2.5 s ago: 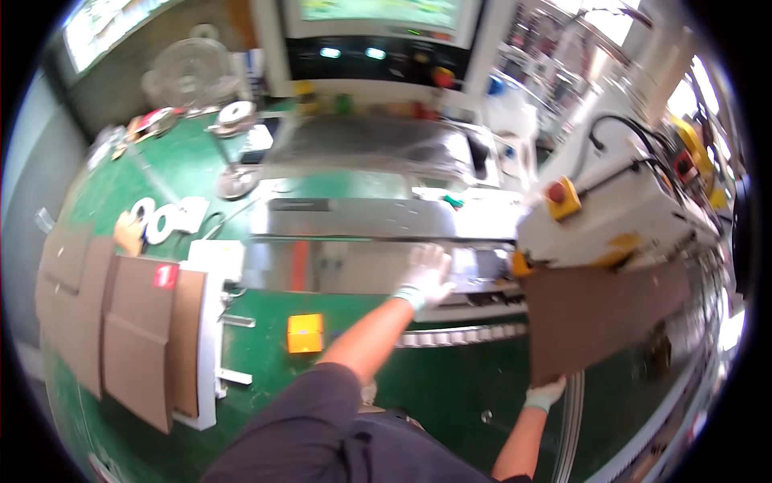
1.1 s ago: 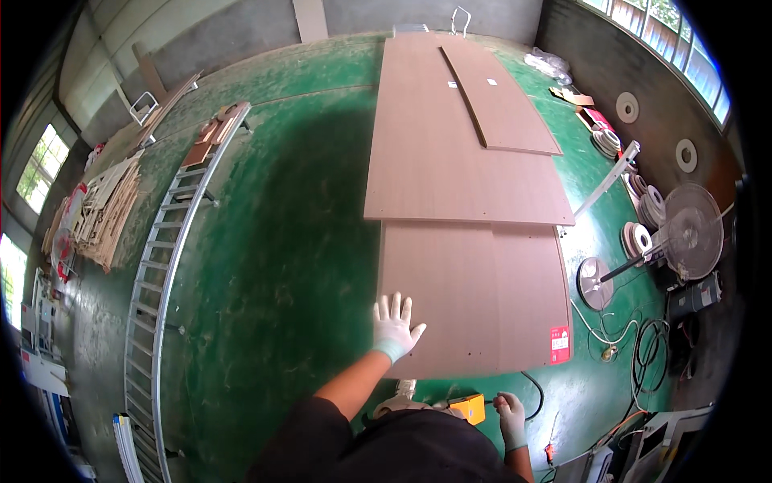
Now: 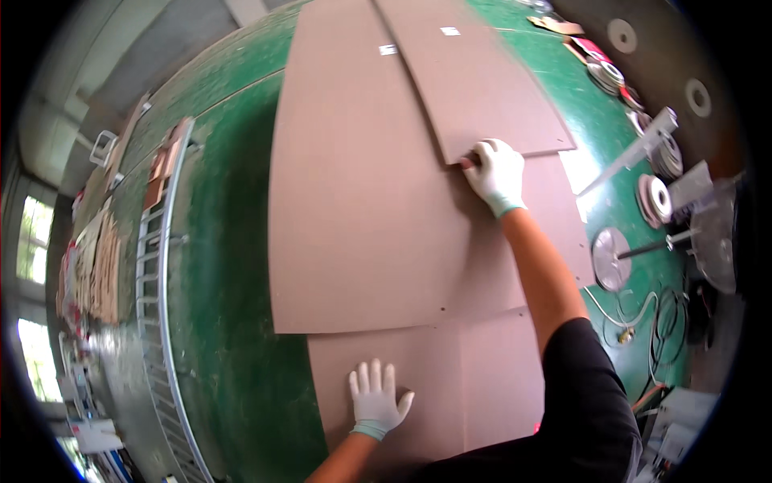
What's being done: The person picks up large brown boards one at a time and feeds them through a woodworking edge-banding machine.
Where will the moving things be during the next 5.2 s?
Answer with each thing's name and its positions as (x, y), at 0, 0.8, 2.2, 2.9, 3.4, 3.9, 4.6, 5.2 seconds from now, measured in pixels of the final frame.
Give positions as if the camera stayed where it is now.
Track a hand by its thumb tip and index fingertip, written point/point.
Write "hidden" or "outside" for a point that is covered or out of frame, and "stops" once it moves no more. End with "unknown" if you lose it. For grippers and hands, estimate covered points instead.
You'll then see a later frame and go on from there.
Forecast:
narrow grooved brown board with white label: (468, 63) (460, 66) (437, 300) outside outside outside hidden outside
left hand: (409, 393)/(387, 365) (414, 391)/(395, 364) (397, 380)/(391, 368) (415, 440)/(430, 428) (391, 331)/(402, 330) (454, 454)/(462, 451) outside outside
right hand: (469, 162)/(477, 157) (449, 162)/(457, 161) (481, 426)/(474, 430) outside outside outside outside outside

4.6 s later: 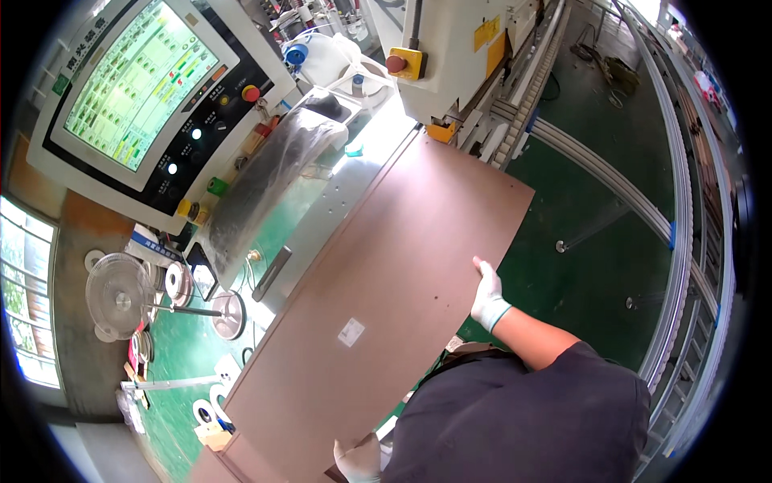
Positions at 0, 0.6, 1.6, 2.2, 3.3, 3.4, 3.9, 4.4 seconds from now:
narrow grooved brown board with white label: (379, 292) (403, 265) (456, 165) (489, 144) hidden hidden (565, 17) (565, 17)
large wide brown board with white label: (210, 471) (210, 471) (210, 471) (210, 471) (210, 471) (210, 471) outside outside
left hand: (336, 445)/(351, 431) (354, 367)/(354, 354) (337, 304)/(314, 291) (348, 306)/(314, 290) outside outside outside outside
right hand: (478, 257)/(468, 258) (522, 191)/(504, 194) (477, 234)/(464, 242) (501, 231)/(484, 242) (400, 380)/(401, 380) (387, 371)/(390, 371) (386, 386)/(388, 379) (327, 351)/(302, 319)

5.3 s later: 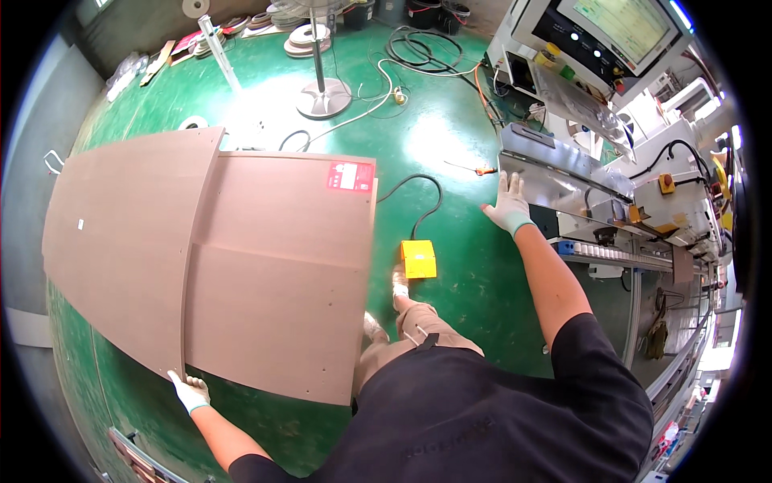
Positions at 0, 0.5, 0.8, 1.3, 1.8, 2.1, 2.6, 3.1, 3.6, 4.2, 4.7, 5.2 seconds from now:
large wide brown board with white label: (115, 235) (121, 241) (125, 273) (139, 291) (161, 279) (165, 280) (277, 309) (404, 315) (486, 311) (502, 290) (535, 285) (559, 293)
left hand: (165, 370)/(184, 377) (189, 360)/(201, 373) (250, 396)/(269, 394) (305, 422)/(312, 411) (198, 387)/(207, 376) (211, 393)/(222, 380) (248, 422)/(259, 397) (216, 415)/(230, 397) (331, 422)/(309, 403) (365, 435)/(329, 401) (421, 429)/(390, 410) (477, 401)/(487, 393)
right hand: (486, 207)/(508, 171) (457, 272)/(453, 266) (411, 343)/(409, 341) (350, 402)/(351, 404) (297, 413)/(295, 416) (318, 418)/(314, 409) (470, 426)/(460, 417) (567, 385)/(560, 388) (573, 393)/(565, 382) (557, 387)/(550, 377) (576, 381)/(569, 371) (603, 365)/(594, 355)

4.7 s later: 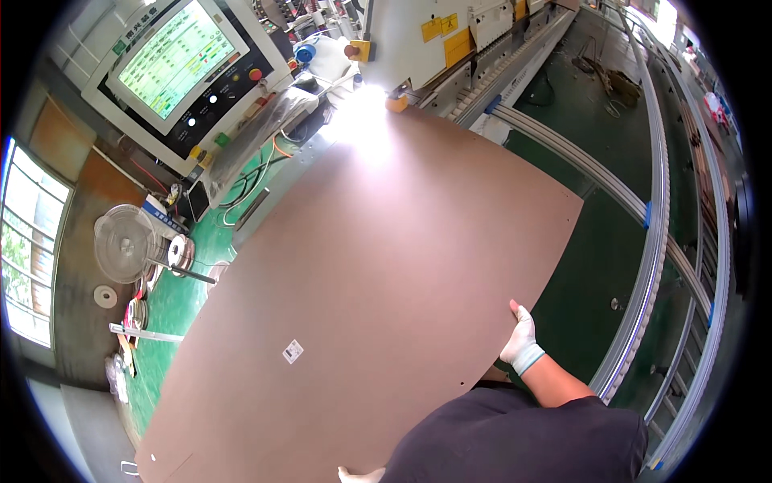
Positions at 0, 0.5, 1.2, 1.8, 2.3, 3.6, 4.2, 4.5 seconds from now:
large wide brown board with white label: (356, 296) (378, 279) (370, 283) (379, 271) (486, 225) (512, 169) (567, 147) (563, 127)
left hand: (371, 464)/(345, 462) (390, 420)/(410, 402) (358, 437)/(350, 433) (298, 382)/(269, 371) (316, 326)/(289, 317) (338, 185)/(325, 169) (337, 167)/(329, 151) (332, 169)/(324, 153)
right hand: (511, 300)/(492, 300) (542, 236)/(522, 240) (512, 296)/(487, 302) (496, 329)/(469, 329) (517, 297)/(504, 306) (576, 272)/(557, 282) (618, 221)/(611, 233) (613, 209)/(610, 229)

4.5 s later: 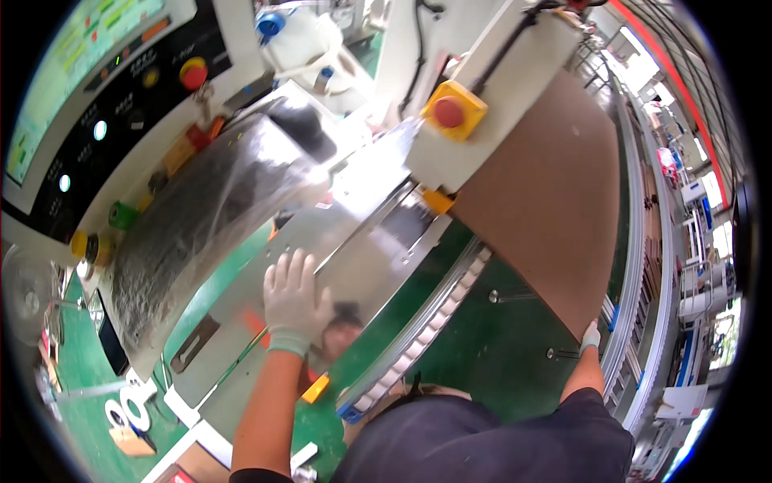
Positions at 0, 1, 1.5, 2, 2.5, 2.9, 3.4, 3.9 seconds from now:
large wide brown board with white label: (557, 199) (637, 273) stops
left hand: (324, 292)/(310, 259) (308, 442)/(296, 431) outside outside outside outside outside outside
right hand: (597, 316)/(586, 327) (369, 400)/(363, 400) outside unknown

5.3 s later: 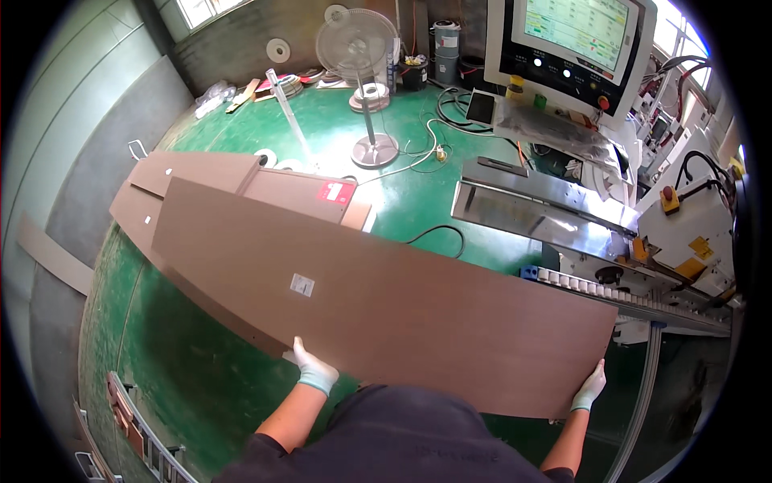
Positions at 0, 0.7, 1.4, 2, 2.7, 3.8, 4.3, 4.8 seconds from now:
long narrow brown board with white label: (356, 302) (490, 238) (529, 233) (579, 232) (557, 249) (582, 224) (603, 218) (631, 223)
left hand: (296, 335)/(320, 322) (325, 279)/(346, 278) (340, 253)/(354, 254) (385, 263)/(391, 262) (503, 298)/(504, 306) (508, 311)/(524, 272) (488, 308)/(494, 262) (481, 236)/(476, 208)
right hand: (606, 357)/(594, 355) (610, 313)/(603, 325) (576, 294)/(594, 286) (610, 298)/(611, 294) (650, 309)/(654, 305) (633, 308)/(637, 301) (626, 307)/(632, 302) (598, 302)/(610, 295)

